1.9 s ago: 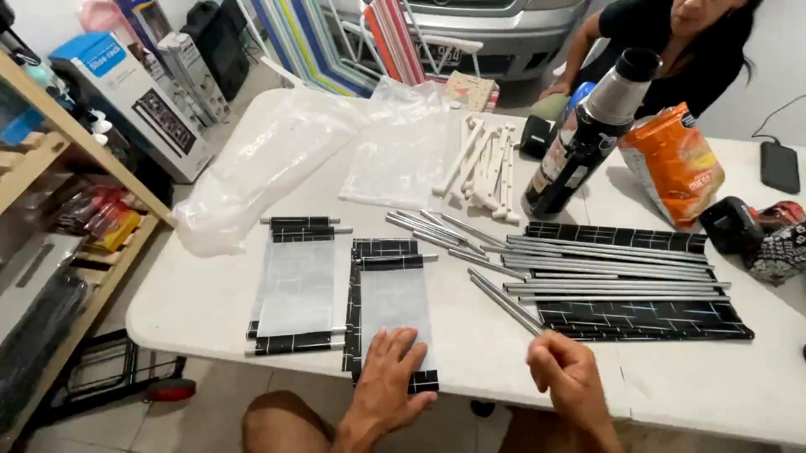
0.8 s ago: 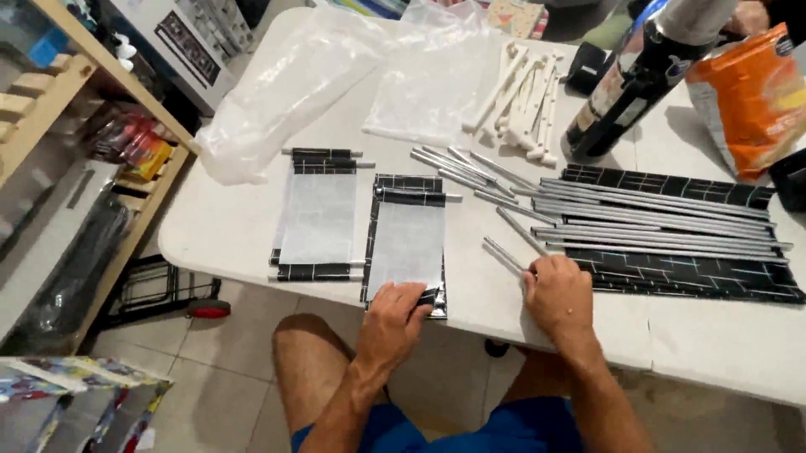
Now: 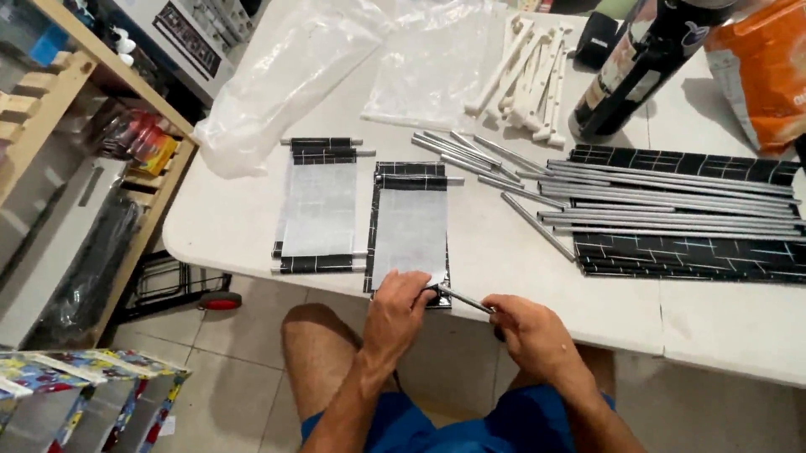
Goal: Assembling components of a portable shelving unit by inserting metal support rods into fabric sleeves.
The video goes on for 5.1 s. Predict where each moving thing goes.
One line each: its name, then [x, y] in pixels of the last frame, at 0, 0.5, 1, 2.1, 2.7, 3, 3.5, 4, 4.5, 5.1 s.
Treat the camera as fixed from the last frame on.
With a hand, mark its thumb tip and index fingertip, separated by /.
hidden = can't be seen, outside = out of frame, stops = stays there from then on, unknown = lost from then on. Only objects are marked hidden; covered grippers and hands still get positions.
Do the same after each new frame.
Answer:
black grid-pattern fabric panel with grey back: [412, 232] [410, 232] [424, 233] [302, 127] [322, 207] stops
short metal rod: [469, 301] [466, 287] [459, 277] [313, 156] hidden hidden hidden hidden hidden hidden
short metal rod: [538, 226] [538, 226] [538, 226] [538, 226] [538, 226] [527, 231] [790, 98] [485, 182] [469, 285] [457, 287]
left hand: [438, 294]/[433, 278] [438, 295]/[430, 285] [449, 278]/[448, 277] [293, 150]/[286, 161] [431, 308]/[431, 284] [435, 296]/[432, 288] [430, 296]/[432, 276] [433, 289]/[432, 283] [425, 279]/[428, 275] [435, 284]/[435, 281]
right hand: [493, 318]/[484, 304] [491, 282]/[480, 272] [479, 280]/[483, 256] [485, 276]/[491, 257] [514, 254]/[518, 242] [535, 254]/[541, 252] [707, 146]/[707, 133] [491, 222]/[477, 198] [490, 299]/[483, 285] [493, 283]/[483, 282]

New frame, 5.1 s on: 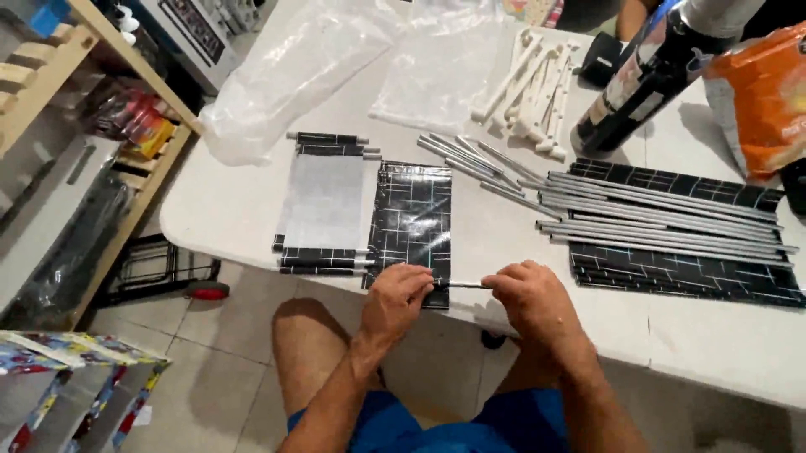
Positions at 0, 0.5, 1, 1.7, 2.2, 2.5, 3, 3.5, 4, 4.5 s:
black grid-pattern fabric panel with grey back: [413, 230] [443, 227] [451, 255] [423, 236] stops
short metal rod: [463, 286] [434, 277] [429, 174] [422, 177] stops
short metal rod: [520, 201] [520, 201] [520, 201] [520, 201] [506, 202] [493, 245] [492, 302] stops
left hand: [434, 285]/[434, 282] [468, 286]/[467, 282] [452, 176]/[462, 167] [447, 311]/[448, 285] [450, 306]/[446, 287] [446, 289]/[443, 278] stops
right hand: [492, 287]/[482, 285] [474, 270]/[469, 254] [493, 292]/[498, 268] [485, 282]/[486, 273] [522, 203]/[516, 206] [514, 259]/[500, 249] [518, 322]/[502, 302] [512, 321]/[499, 304] stops

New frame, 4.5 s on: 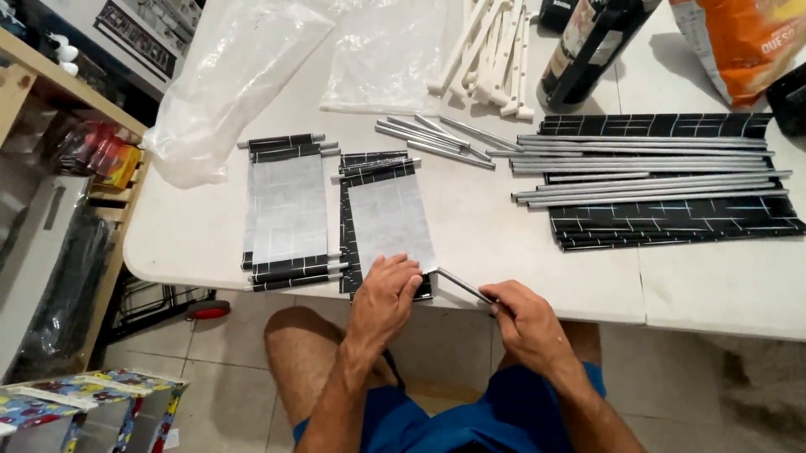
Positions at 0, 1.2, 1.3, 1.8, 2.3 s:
short metal rod: [377, 171] [390, 173] [388, 171] [393, 175] [385, 175]
short metal rod: [471, 288] [466, 291] [465, 282] [451, 274] [423, 238]
left hand: [420, 278]/[421, 266] [431, 286]/[427, 278] [434, 289]/[430, 281] [456, 278]/[442, 269] [403, 232]/[407, 236]
right hand: [491, 305]/[479, 290] [494, 305]/[473, 294] [494, 291]/[479, 280] [466, 276]/[451, 265] [471, 264]/[472, 241]

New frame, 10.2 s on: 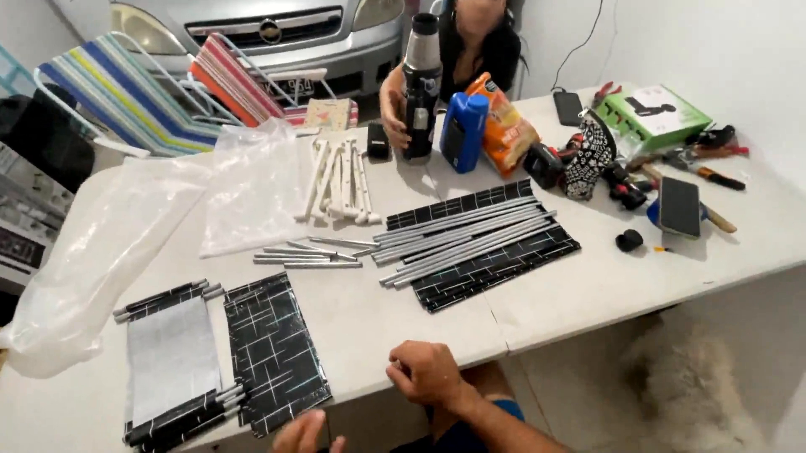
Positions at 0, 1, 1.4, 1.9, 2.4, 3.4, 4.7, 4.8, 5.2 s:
black grid-pattern fabric panel with grey back: [277, 352] [300, 342] [296, 349] [293, 351] [308, 332] [304, 336] [325, 327] stops
short metal rod: [322, 264] [322, 264] [312, 269] [369, 311] [392, 366] [400, 373] [374, 359] stops
left hand: [340, 433]/[318, 412] [348, 393]/[343, 366] [360, 389]/[340, 368] [359, 392]/[348, 375] [339, 378]/[341, 373] [348, 384]/[343, 375] [345, 376]/[342, 368] [346, 375]/[343, 367] [352, 373]/[342, 366]
right hand: [391, 368]/[394, 365] [352, 300]/[352, 293] [305, 251]/[316, 266] [395, 322]/[386, 316] [414, 377]/[405, 363] [421, 381]/[414, 372] [398, 348]/[388, 347] stops

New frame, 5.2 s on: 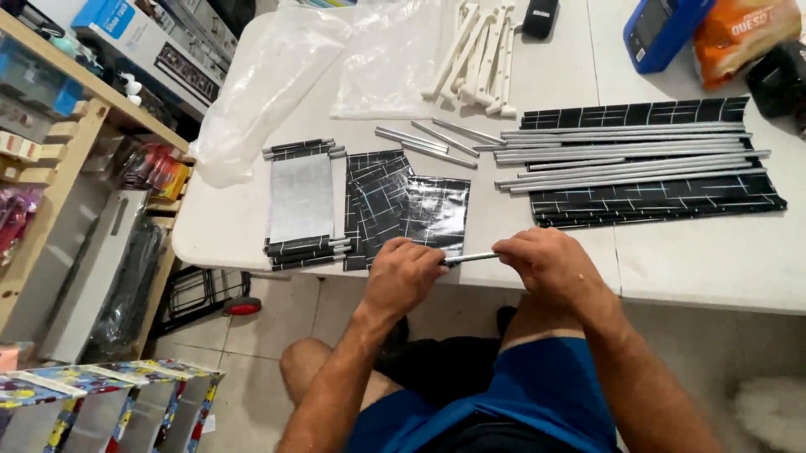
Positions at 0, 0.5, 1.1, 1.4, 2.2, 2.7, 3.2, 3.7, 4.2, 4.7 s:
black grid-pattern fabric panel with grey back: [436, 219] [437, 237] [397, 249] [392, 240] [394, 237] [394, 236] [394, 235] [398, 237] [386, 232] [260, 133]
short metal rod: [474, 257] [435, 269] [384, 186] [382, 188] [387, 186] [387, 184] [388, 184] [393, 186] hidden hidden
short metal rod: [441, 155] [441, 155] [441, 155] [434, 161] [480, 289] [469, 289] [467, 291] [459, 280] [381, 197] [244, 94]
left hand: [449, 266]/[440, 257] [474, 265]/[463, 267] [383, 186]/[403, 169] [424, 281]/[422, 263] [417, 292]/[419, 276] [418, 290]/[419, 275] [417, 288]/[420, 275] [424, 291]/[423, 285] [387, 203]/[386, 204] [234, 103]/[243, 104]
right hand: [501, 254]/[494, 253] [484, 295]/[480, 214] [457, 231]/[455, 210] [449, 186]/[452, 173] [509, 301]/[503, 296] [500, 304]/[493, 296] [496, 305]/[489, 300] [488, 277]/[482, 272] [452, 235]/[461, 211] [461, 255]/[462, 241]

